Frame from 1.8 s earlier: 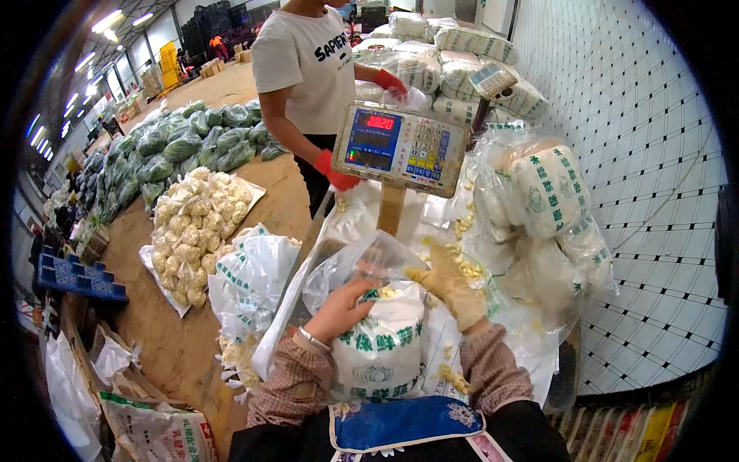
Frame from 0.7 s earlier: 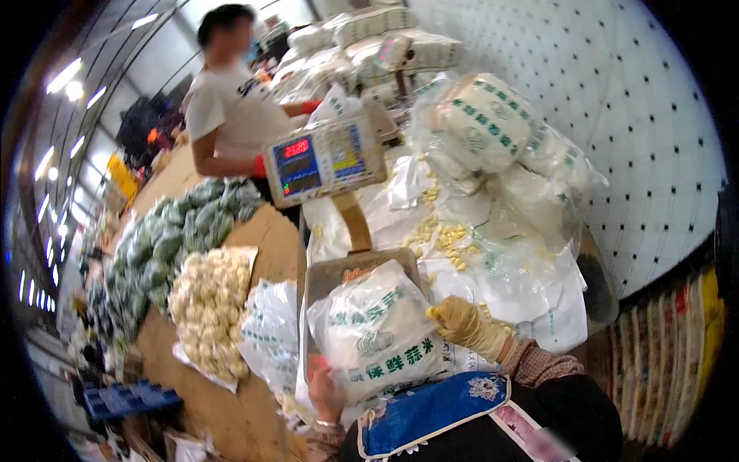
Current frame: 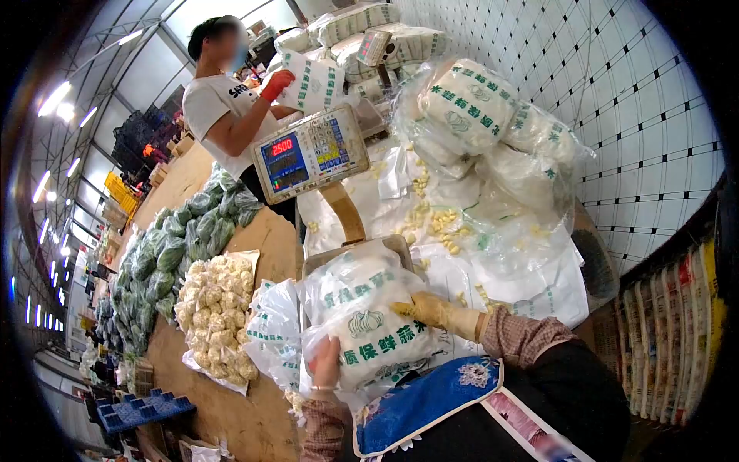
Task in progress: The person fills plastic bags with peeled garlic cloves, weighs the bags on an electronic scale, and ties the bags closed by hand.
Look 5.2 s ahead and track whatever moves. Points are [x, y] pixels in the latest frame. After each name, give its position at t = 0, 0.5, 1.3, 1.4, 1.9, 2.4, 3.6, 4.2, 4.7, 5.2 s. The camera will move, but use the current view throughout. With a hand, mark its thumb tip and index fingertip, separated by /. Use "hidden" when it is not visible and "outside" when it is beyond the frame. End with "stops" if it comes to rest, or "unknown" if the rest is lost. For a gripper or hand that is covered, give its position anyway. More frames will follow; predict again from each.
white garlic bag with green print: [367, 323] [358, 318] [357, 322] [354, 321] [353, 323] [450, 260] [529, 255] stops
handful of peeled garlic cloves: hidden hidden hidden hidden hidden hidden [348, 289] [338, 264] [449, 183] [542, 212]
left hand: [336, 341]/[337, 331] [317, 318]/[323, 307] [334, 348]/[331, 334] [334, 346]/[330, 331] [331, 327]/[326, 310] [443, 260]/[428, 226] [332, 282]/[319, 275] [326, 265]/[330, 258] [412, 185]/[417, 169] [528, 200]/[532, 193]
right hand: [393, 309]/[402, 305] [371, 290]/[361, 297] [363, 287]/[355, 285] [360, 289]/[354, 285] [365, 300]/[355, 281] [498, 233]/[490, 220] [354, 288]/[348, 255] [335, 265]/[332, 255] [433, 183]/[437, 154] [541, 199]/[541, 185]

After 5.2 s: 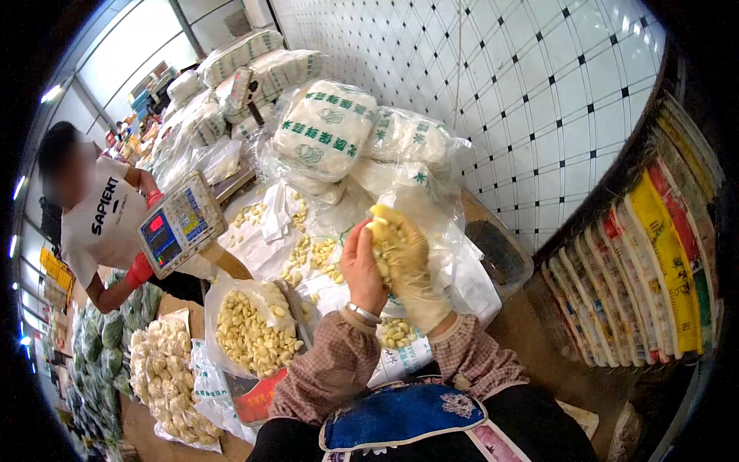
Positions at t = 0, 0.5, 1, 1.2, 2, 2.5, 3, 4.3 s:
clear plastic bag: [251, 328] [251, 328] [251, 328] [251, 328] [251, 328] [251, 328] [251, 328] [242, 367]
handful of peeled garlic cloves: [380, 240] [367, 261] [405, 251] [382, 246] hidden hidden hidden hidden
left hand: [367, 229]/[374, 219] [356, 251]/[361, 246] [391, 244]/[390, 242] [367, 239]/[371, 240] [286, 291]/[296, 283] [300, 384]/[279, 377] [242, 354]/[226, 347] [202, 401]/[200, 398]
right hand: [381, 224]/[382, 208] [366, 247]/[366, 239] [400, 242]/[397, 237] [376, 242]/[373, 239] [373, 236]/[374, 217] [296, 369]/[280, 337] [253, 336]/[251, 324] [247, 318]/[254, 317]

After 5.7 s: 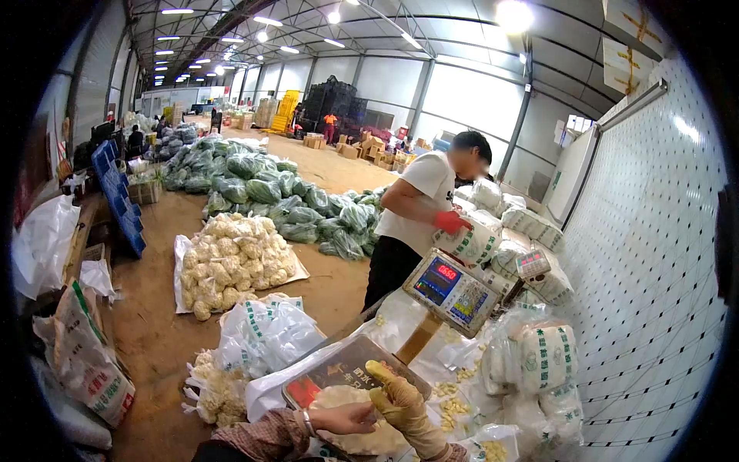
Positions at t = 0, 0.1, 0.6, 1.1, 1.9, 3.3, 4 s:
clear plastic bag: [356, 422] [357, 426] [351, 424] [362, 424] [369, 428] [369, 426] [358, 424]
left hand: [374, 427]/[381, 420] [375, 430]/[380, 426] [370, 403]/[373, 404] [371, 406]/[372, 402] [356, 401]/[352, 416] [383, 411]/[403, 399] [363, 410]/[362, 419]
right hand: [365, 403]/[360, 374] [356, 406]/[346, 379] [369, 418]/[370, 406] [382, 394]/[377, 393] [413, 377]/[408, 386] [382, 399]/[375, 396] [381, 389]/[377, 389]

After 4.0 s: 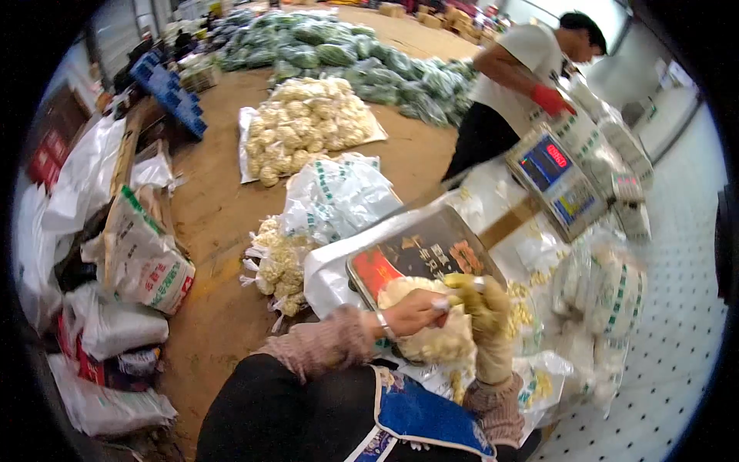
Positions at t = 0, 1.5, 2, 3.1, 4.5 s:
white garlic bag with green print: [538, 383] [538, 383] [538, 383] [538, 383] [527, 362]
left hand: [441, 307]/[435, 316] [308, 193]/[310, 196] [328, 225]/[333, 226] [475, 360]/[480, 358] [488, 387]/[480, 391]
right hand: [469, 285]/[464, 284] [487, 328]/[479, 329] [476, 362]/[480, 358] [501, 417]/[501, 424] [522, 378]/[546, 379]

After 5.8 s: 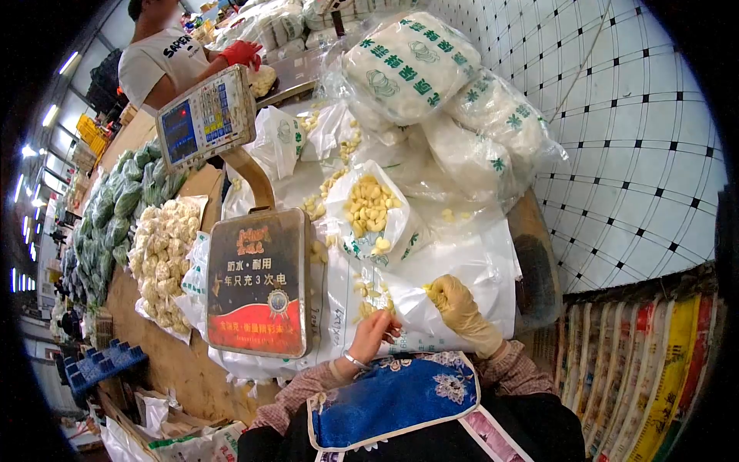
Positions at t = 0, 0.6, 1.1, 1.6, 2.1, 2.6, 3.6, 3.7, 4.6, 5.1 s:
clear plastic bag: [372, 295] [306, 292] [306, 293] [317, 303] [341, 321] [335, 312] [297, 327] [269, 338] [242, 287] [253, 291]
left hand: [391, 316]/[396, 323] [269, 296]/[288, 273] [289, 316]/[300, 297] [296, 331]/[291, 334] [312, 342]/[309, 346] [295, 344]/[290, 344] [239, 357]/[248, 341] [193, 357]/[210, 338] [194, 314]/[181, 307] [267, 319]/[261, 304]
right hand: [427, 295]/[432, 293] [426, 307]/[417, 301] [363, 297]/[352, 297] [365, 299]/[372, 299] [386, 294]/[385, 292] [375, 296]/[373, 287] [331, 270]/[322, 246] [324, 288]/[313, 269] [271, 253]/[270, 243] [239, 285]/[227, 255]

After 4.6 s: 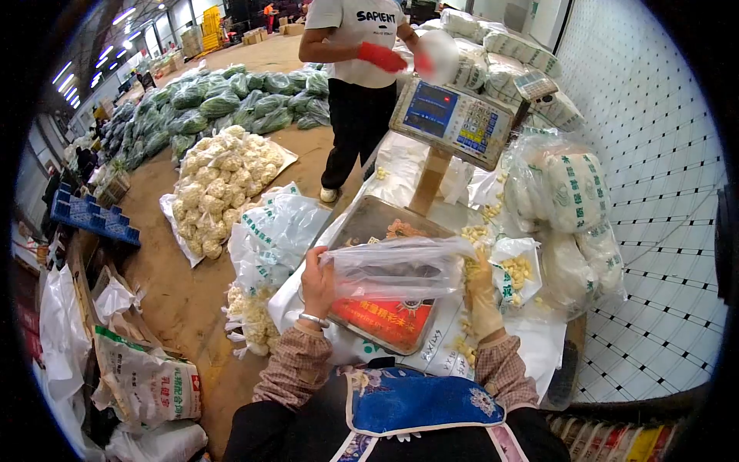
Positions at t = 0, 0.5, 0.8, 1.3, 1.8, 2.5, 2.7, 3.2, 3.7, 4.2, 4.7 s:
clear plastic bag: [395, 268] [387, 276] [388, 265] [387, 266] [391, 271] [385, 281] [382, 274] [378, 269] [387, 271] stops
left hand: [336, 262]/[319, 245] [394, 307]/[397, 292] [396, 314]/[400, 295] [340, 239]/[334, 235] [347, 247]/[345, 248] [378, 301]/[375, 291] [385, 299]/[378, 287] [417, 321]/[408, 308] [444, 343]/[438, 324] [501, 292]/[482, 272] [499, 275]/[488, 277]
right hand: [458, 260]/[457, 251] [450, 270]/[464, 242] [399, 264]/[402, 242] [401, 279]/[397, 255] [356, 299]/[356, 275] [387, 258]/[387, 253] [382, 256]/[380, 253] [441, 305]/[433, 288] [498, 319]/[491, 305] [529, 293]/[555, 272] [525, 282]/[530, 279]

